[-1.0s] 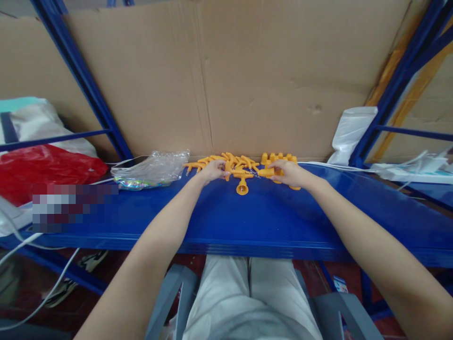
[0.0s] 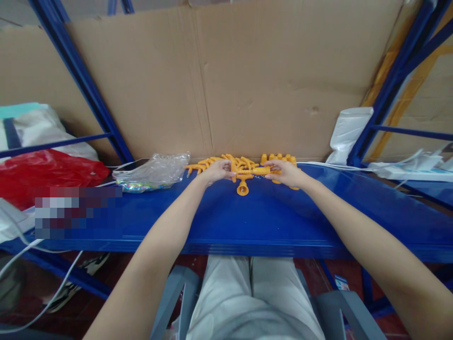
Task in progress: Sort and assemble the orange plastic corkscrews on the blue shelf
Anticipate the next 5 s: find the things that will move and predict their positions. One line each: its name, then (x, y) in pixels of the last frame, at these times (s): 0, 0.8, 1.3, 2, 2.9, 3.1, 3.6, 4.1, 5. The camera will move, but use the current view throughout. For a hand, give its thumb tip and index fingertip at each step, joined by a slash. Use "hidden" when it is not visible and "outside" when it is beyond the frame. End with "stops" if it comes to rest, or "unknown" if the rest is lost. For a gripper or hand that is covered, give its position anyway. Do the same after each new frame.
right hand: (265, 175)/(258, 166) (266, 175)/(260, 165) (264, 174)/(262, 166) (264, 159)/(261, 168) (267, 159)/(264, 180) (261, 166)/(264, 174) (263, 162)/(264, 180) (264, 158)/(263, 177) (260, 164)/(266, 179)

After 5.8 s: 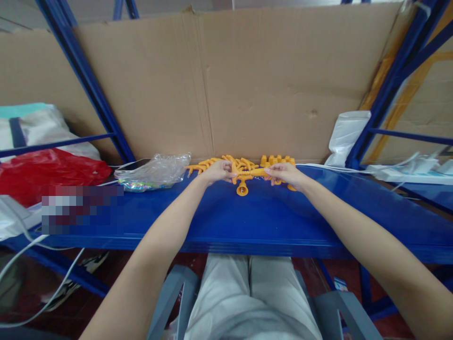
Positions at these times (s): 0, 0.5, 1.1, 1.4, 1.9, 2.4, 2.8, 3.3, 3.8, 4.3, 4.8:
orange corkscrew T-handle with metal spiral: (237, 173) (238, 173) (236, 172) (237, 173) (236, 172) (234, 167) (227, 166) (227, 174) (230, 176) stops
orange bell-shaped corkscrew sleeve: (259, 172) (260, 174) (257, 171) (258, 173) (258, 172) (254, 171) (232, 181) (228, 189) stops
left hand: (236, 178)/(235, 171) (237, 177)/(235, 171) (236, 177)/(233, 171) (237, 178)/(234, 171) (237, 178)/(234, 171) (235, 167)/(232, 162) (227, 159)/(225, 161) (228, 168)/(227, 171) (231, 176)/(231, 175) (224, 178)/(226, 176) (230, 182)/(228, 183)
right hand: (261, 169)/(265, 176) (262, 165)/(265, 177) (259, 169)/(261, 172) (260, 168)/(264, 178) (267, 160)/(264, 172) (263, 163)/(261, 175) (260, 166)/(258, 177) (258, 173)/(256, 181) (261, 176)/(256, 181) (260, 178)/(257, 184) (257, 180)/(256, 185)

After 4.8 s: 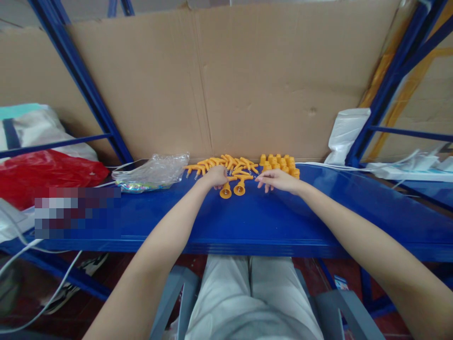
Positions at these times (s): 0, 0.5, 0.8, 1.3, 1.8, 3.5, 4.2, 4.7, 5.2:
assembled orange corkscrew: (240, 185) (247, 184) (251, 185) stops
orange bell-shaped corkscrew sleeve: (226, 191) (237, 190) (239, 191) (228, 189) stops
orange corkscrew T-handle with metal spiral: hidden hidden hidden hidden hidden hidden (229, 161) (224, 165) (221, 152)
left hand: (229, 181)/(227, 183) (236, 179)/(236, 181) (237, 180)/(238, 181) (230, 177)/(233, 178) (232, 176)/(233, 177) unknown
right hand: (255, 179)/(255, 185) (253, 184)/(246, 183) (251, 186)/(245, 186) (255, 186)/(250, 187) (268, 167)/(263, 167) (277, 179)/(278, 174) (274, 179)/(275, 173) (272, 179)/(272, 174) (272, 177)/(269, 172)

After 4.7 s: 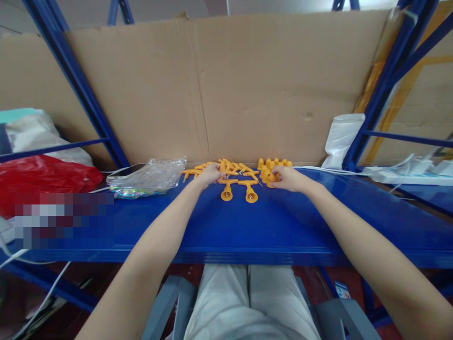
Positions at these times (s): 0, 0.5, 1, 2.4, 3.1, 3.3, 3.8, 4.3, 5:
orange corkscrew T-handle with metal spiral: (222, 170) (219, 157) (222, 157) (230, 173) (234, 173) (234, 172) (235, 171) stops
orange bell-shaped corkscrew sleeve: (273, 177) (272, 176) (272, 173) (269, 174) (268, 173) (268, 173) (269, 172) (265, 173) (260, 172)
left hand: (224, 174)/(224, 174) (219, 163)/(219, 157) (222, 161)/(220, 158) (233, 174)/(231, 176) (243, 173)/(232, 179) stops
right hand: (270, 183)/(270, 178) (270, 182)/(267, 177) (270, 180)/(266, 174) (269, 178)/(265, 172) (267, 178)/(263, 173) (267, 177)/(263, 172) (267, 177)/(265, 171) (263, 177)/(259, 172) (257, 170)/(263, 170)

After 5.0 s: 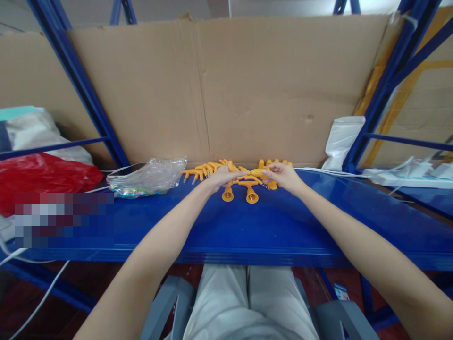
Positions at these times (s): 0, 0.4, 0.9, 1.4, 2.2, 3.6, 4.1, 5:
right hand: (258, 171)/(264, 171) (261, 161)/(267, 174) (268, 155)/(271, 172) (263, 170)/(269, 174) (268, 159)/(272, 179) (264, 166)/(268, 172) (267, 162)/(269, 179) (271, 156)/(271, 183)

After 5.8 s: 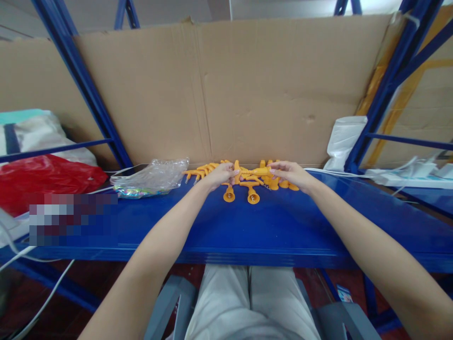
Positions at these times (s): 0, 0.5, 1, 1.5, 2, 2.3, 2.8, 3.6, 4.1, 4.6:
orange corkscrew T-handle with metal spiral: (241, 172) (241, 171) (241, 172) (233, 167) (211, 173) (214, 180) (220, 184) (217, 185) (217, 185) hidden
orange bell-shaped corkscrew sleeve: (263, 171) (263, 171) (263, 173) (253, 169) (215, 189) (218, 194) (222, 195) (219, 197) stops
orange corkscrew T-handle with metal spiral: hidden hidden hidden hidden hidden hidden (255, 177) (255, 177) (257, 178) (250, 168)
orange bell-shaped corkscrew sleeve: hidden hidden hidden hidden hidden hidden hidden (283, 173) (280, 167) (282, 163)
left hand: (240, 172)/(239, 172) (241, 172)/(240, 172) (242, 172)/(240, 173) (231, 164)/(231, 167) (217, 167)/(209, 171) (220, 179)/(212, 181) (224, 183)/(220, 183) (238, 174)/(240, 172) (253, 184)/(262, 177) (246, 173)/(246, 167)
right hand: (268, 171)/(266, 168) (268, 169)/(266, 169) (267, 167)/(267, 171) (272, 166)/(270, 169) (268, 171)/(266, 172) (267, 172)/(265, 173) (281, 167)/(279, 170) (274, 175)/(277, 170) (275, 167)/(276, 162) (276, 165)/(278, 161)

